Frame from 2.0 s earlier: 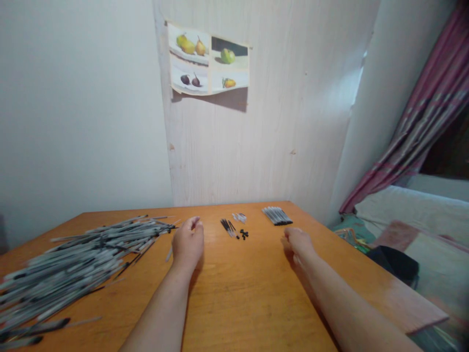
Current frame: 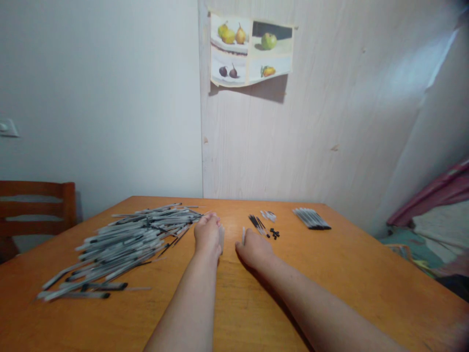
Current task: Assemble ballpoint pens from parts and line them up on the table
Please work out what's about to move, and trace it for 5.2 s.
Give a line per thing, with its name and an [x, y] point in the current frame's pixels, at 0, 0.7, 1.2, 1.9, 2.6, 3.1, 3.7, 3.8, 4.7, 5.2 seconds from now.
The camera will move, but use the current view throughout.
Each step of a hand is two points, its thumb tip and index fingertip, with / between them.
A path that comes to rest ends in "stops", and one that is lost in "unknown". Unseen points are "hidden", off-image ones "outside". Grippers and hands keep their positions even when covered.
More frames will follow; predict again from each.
translucent pen barrel: [244, 237] [262, 235] [257, 233] [244, 236] [243, 237] [243, 236] [243, 236] [243, 236] [251, 233] [248, 229]
left hand: [218, 213]/[218, 215] [258, 240]/[266, 235] [263, 238]/[263, 241] [249, 228]/[250, 232] [247, 228]/[248, 231] [246, 228]/[248, 230] [247, 228]/[248, 230] [247, 228]/[248, 231] [254, 224]/[255, 224] [247, 222]/[249, 221]
right hand: [239, 243]/[246, 240] [265, 241]/[267, 243] [278, 227]/[280, 233] [269, 236]/[267, 230] [269, 230]/[270, 232] [262, 228]/[265, 228] [262, 227]/[264, 227] [261, 227]/[264, 227] [265, 242]/[266, 246] [264, 234]/[265, 233]

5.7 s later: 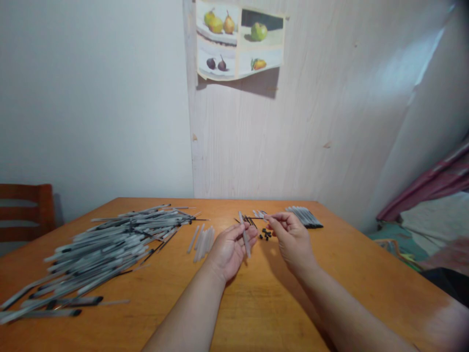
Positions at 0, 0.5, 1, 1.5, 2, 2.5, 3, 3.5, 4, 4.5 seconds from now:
translucent pen barrel: [245, 234] [254, 252] [255, 255] [257, 258] [258, 258] [255, 255] [256, 253] [251, 250] stops
thin black ink refill: [256, 218] [284, 216] [284, 220] [282, 224] [276, 232] [259, 247] [257, 249] hidden hidden hidden
left hand: [245, 227]/[248, 226] [262, 247]/[262, 247] [265, 250]/[264, 251] [267, 252]/[267, 256] [267, 252]/[269, 257] [265, 247]/[266, 250] [265, 246]/[265, 248] [258, 243]/[259, 242] [254, 241]/[256, 242] [252, 241]/[255, 242]
right hand: [271, 219]/[272, 219] [304, 206]/[306, 204] [300, 207]/[301, 206] [294, 210]/[295, 209] [286, 214]/[288, 212] [268, 225]/[268, 230] [267, 225]/[266, 236] [281, 222]/[277, 222] [277, 234]/[275, 233] [278, 229]/[275, 232]

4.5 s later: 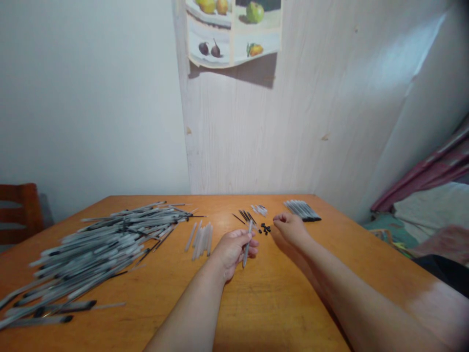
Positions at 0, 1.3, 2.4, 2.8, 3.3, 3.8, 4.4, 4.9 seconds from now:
translucent pen barrel: [247, 244] [248, 244] [254, 249] stops
left hand: [252, 237]/[255, 237] [251, 237]/[254, 238] [264, 244]/[264, 245] [265, 244]/[265, 246] stops
right hand: [277, 224]/[274, 226] [270, 235]/[269, 235] [272, 224]/[271, 222] [271, 226]/[269, 224] [271, 227]/[268, 224] [270, 227]/[269, 226] [270, 227]/[270, 230] [270, 225]/[273, 229]

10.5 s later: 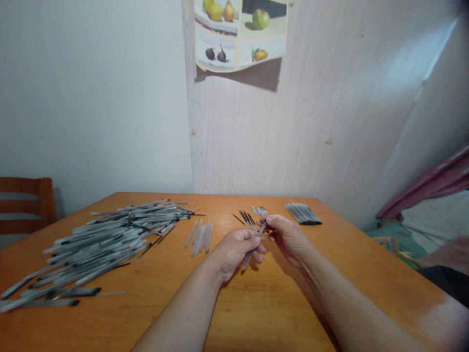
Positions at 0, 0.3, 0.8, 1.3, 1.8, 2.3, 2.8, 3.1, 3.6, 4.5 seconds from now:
translucent pen barrel: [254, 246] [253, 247] [253, 246] [253, 246] [254, 248] [253, 248] [240, 240] [234, 233] stops
small black pen tip: [266, 221] [264, 221] [264, 221] [263, 222] [264, 222] [262, 223] [241, 218] [231, 212] [227, 215] [225, 215]
left hand: [263, 240]/[262, 244] [264, 239]/[261, 244] [264, 239]/[261, 245] [263, 239]/[262, 244] [264, 240]/[261, 246] [261, 240]/[262, 245] [246, 227]/[246, 231] [238, 225]/[238, 227] [234, 227]/[235, 228] [234, 226]/[234, 228]
right hand: [269, 219]/[264, 223] [267, 219]/[267, 226] [266, 220]/[265, 226] [265, 219]/[264, 226] [265, 220]/[263, 227] [263, 220]/[262, 227] [275, 218]/[274, 223] [274, 221]/[275, 229] [275, 226]/[275, 231] [272, 233]/[270, 234]

